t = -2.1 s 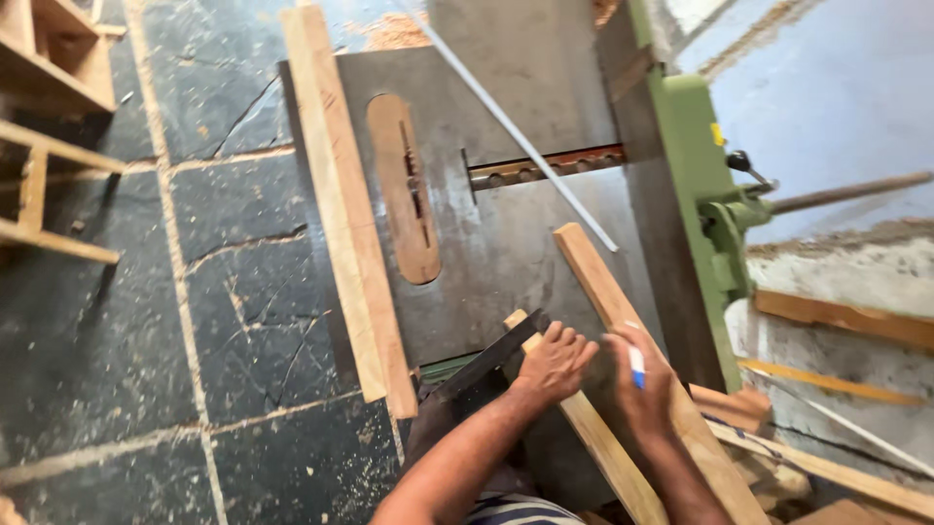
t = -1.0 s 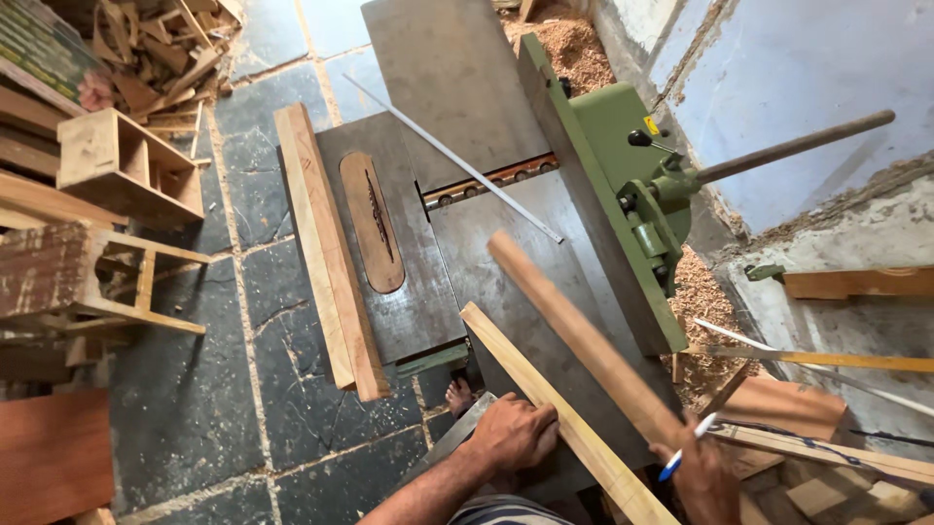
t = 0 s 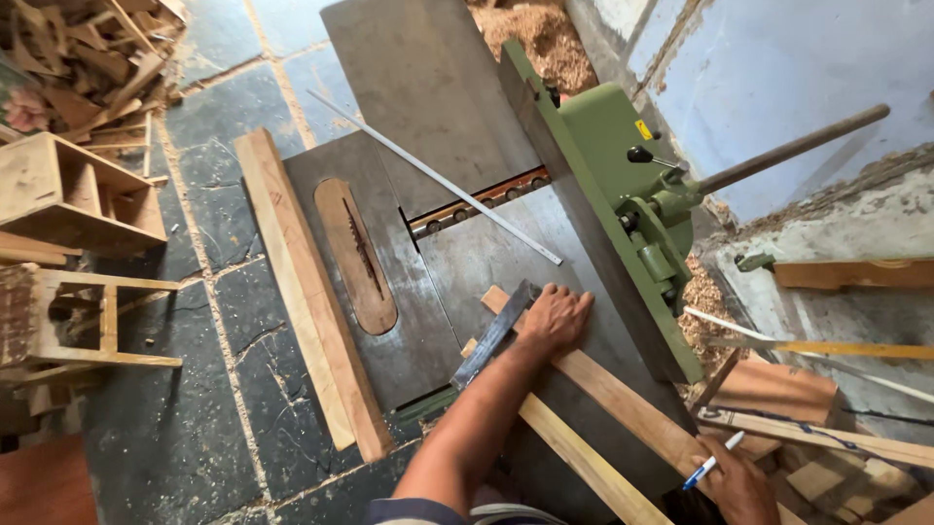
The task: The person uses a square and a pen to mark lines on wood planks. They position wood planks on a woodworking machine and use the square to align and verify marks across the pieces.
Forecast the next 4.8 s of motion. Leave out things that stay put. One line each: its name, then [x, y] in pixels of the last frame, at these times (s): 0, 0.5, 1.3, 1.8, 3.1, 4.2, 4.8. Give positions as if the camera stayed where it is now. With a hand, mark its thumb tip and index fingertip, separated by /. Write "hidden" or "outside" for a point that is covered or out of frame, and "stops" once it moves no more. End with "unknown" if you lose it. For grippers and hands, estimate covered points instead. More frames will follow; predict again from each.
metal try square: [496, 332] [490, 377] [505, 411] [517, 408] [368, 318] [363, 291] [380, 287]
white and blue pen: [712, 461] [630, 355] [535, 294] [521, 316] hidden hidden hidden
reddish-brown wood plank: [628, 405] [606, 376] [634, 391] [640, 393] [611, 413] [611, 413] [618, 403]
pale yellow wood plank: [576, 452] [576, 452] [576, 452] [576, 452] [576, 452] [576, 452] [589, 479]
left hand: [582, 311]/[580, 308] [578, 315]/[576, 297] [578, 319]/[573, 316] [575, 318]/[574, 306] [485, 386]/[466, 378] [494, 416]/[498, 405] [618, 413]/[640, 391]
right hand: [697, 458]/[702, 434] [607, 345]/[611, 335] [523, 292]/[522, 277] [532, 287]/[543, 282] outside outside outside

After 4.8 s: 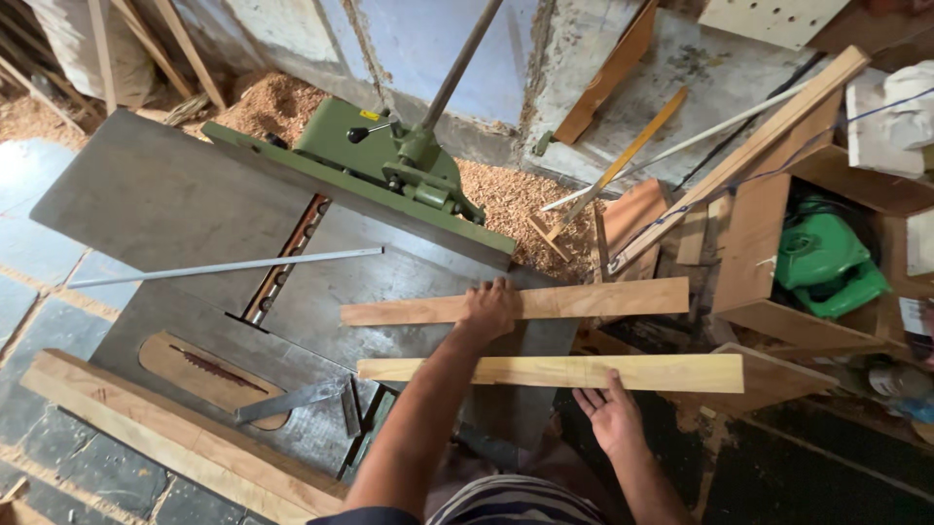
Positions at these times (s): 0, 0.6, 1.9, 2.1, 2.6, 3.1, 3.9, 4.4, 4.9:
reddish-brown wood plank: [518, 303] [554, 249] [279, 75] [295, 69] [302, 101] [270, 100] [248, 93] [253, 98] [266, 113]
pale yellow wood plank: [555, 372] [680, 312] [638, 265] [640, 265] [647, 256] [654, 188] [629, 187] [637, 170] [666, 161]
left hand: [510, 309]/[509, 282] [490, 300]/[472, 272] [254, 91]/[216, 31] [272, 57]/outside [264, 45]/outside [247, 58]/[193, 4] [223, 66]/[172, 19] [229, 65]/[176, 16] [228, 79]/[184, 30]
right hand: [617, 376]/[602, 367] [725, 328]/[732, 318] [674, 282]/[679, 270] [680, 274]/[680, 266] [685, 273]/[683, 250] [632, 255]/[604, 217] [580, 274]/[596, 205] [562, 261]/[592, 208] [595, 251]/[631, 181]

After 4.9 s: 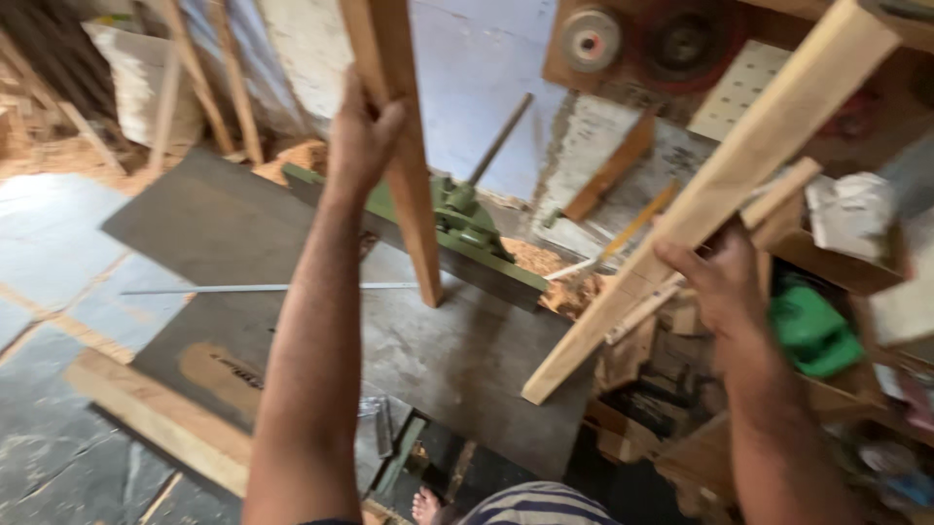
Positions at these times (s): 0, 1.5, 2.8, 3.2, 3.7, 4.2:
reddish-brown wood plank: [401, 139] [541, 201] [559, 198] [567, 201] [572, 200] [578, 201]
pale yellow wood plank: [700, 204] [667, 203] [626, 184] [635, 187] [642, 187] [648, 186]
left hand: [398, 108]/[376, 73] [527, 225]/[537, 200] [547, 218]/[554, 195] [554, 222]/[560, 200] [558, 221]/[564, 195] [565, 221]/[570, 197]
right hand: [663, 248]/[685, 207] [624, 288]/[605, 250] [612, 265]/[595, 245] [616, 270]/[599, 242] [624, 267]/[604, 242] [628, 268]/[610, 244]

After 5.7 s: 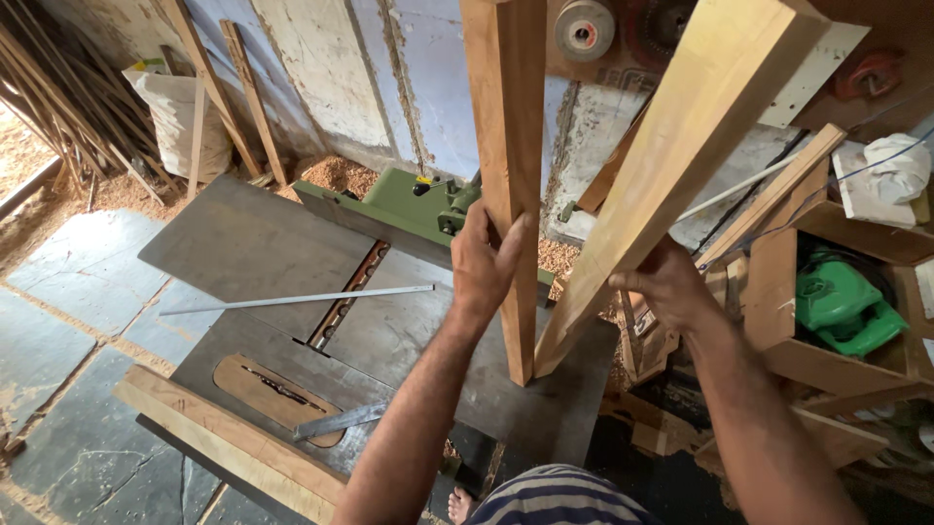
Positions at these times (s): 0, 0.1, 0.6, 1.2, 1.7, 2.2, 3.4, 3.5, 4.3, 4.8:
metal try square: [344, 420] [344, 420] [344, 420] [344, 420] [344, 420] [344, 420] [344, 420] [344, 420] [313, 391] [341, 399]
reddish-brown wood plank: [511, 182] [507, 183] [510, 202] [516, 205] [546, 207] [581, 192] [382, 295] [360, 285] [321, 256] [321, 256]
pale yellow wood plank: [657, 182] [656, 183] [676, 191] [693, 187] [658, 189] [639, 170] [392, 278] [371, 271] [327, 245] [327, 245]
wide yellowish plank: [226, 446] [226, 446] [226, 446] [226, 446] [226, 446] [226, 446] [226, 446] [226, 446] [247, 431] [235, 426]
left hand: [526, 220]/[504, 213] [528, 225]/[502, 214] [541, 250]/[507, 186] [542, 263]/[510, 200] [552, 317]/[531, 263] [563, 310]/[539, 262] [361, 312]/[362, 301] [355, 324]/[346, 313] [310, 461]/[311, 462] [308, 458]/[294, 451]
right hand: [610, 279]/[612, 230] [607, 285]/[619, 239] [606, 292]/[633, 244] [612, 298]/[632, 257] [586, 303]/[589, 290] [579, 312]/[572, 287] [426, 340]/[435, 319] [395, 323]/[408, 300] [345, 395]/[348, 380] [359, 462]/[364, 427]

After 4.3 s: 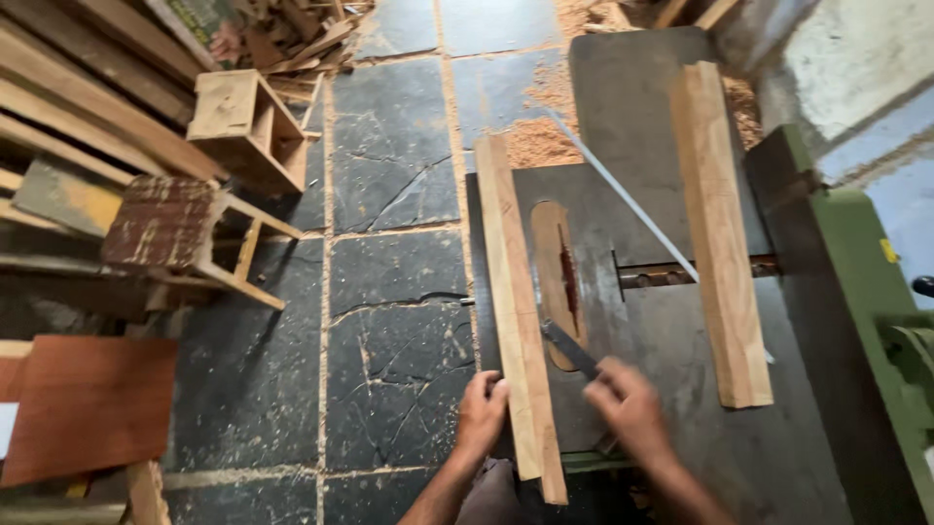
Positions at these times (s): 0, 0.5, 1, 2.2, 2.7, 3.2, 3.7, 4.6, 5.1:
metal try square: [576, 354] [592, 402] stops
long thick brown plank: [525, 321] [534, 319] [709, 502] outside outside outside outside outside outside
wide yellowish plank: [505, 314] [514, 314] [678, 501] outside outside outside outside outside outside
left hand: [502, 382]/[496, 373] [511, 388]/[505, 361] [679, 524]/[726, 495] outside outside outside outside outside outside
right hand: [591, 392]/[599, 374] [539, 451]/[567, 425] outside outside outside outside outside outside outside

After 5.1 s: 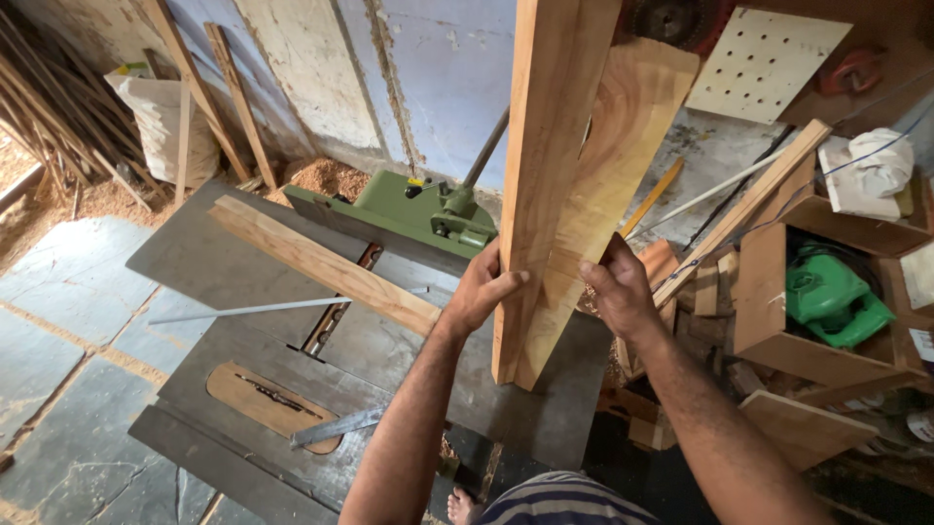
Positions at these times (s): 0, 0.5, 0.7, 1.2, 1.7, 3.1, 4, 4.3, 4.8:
long thick brown plank: [543, 168] [542, 185] [544, 184] [551, 183] [554, 187] [539, 196] [557, 177] [546, 181] [548, 181]
wide yellowish plank: [601, 201] [603, 203] [607, 202] [612, 202] [623, 205] [627, 209] [613, 207] [603, 205] [606, 192]
left hand: [523, 275]/[530, 239] [529, 278]/[528, 238] [532, 277]/[529, 240] [535, 277]/[530, 242] [538, 278]/[531, 241] [535, 273]/[522, 235] [551, 272]/[535, 245] stops
right hand: [585, 265]/[581, 227] [588, 265]/[581, 222] [589, 264]/[584, 220] [591, 264]/[586, 222] [594, 269]/[597, 234] [600, 273]/[601, 229] [582, 268]/[587, 228] [577, 263]/[584, 224] [578, 260]/[587, 217]

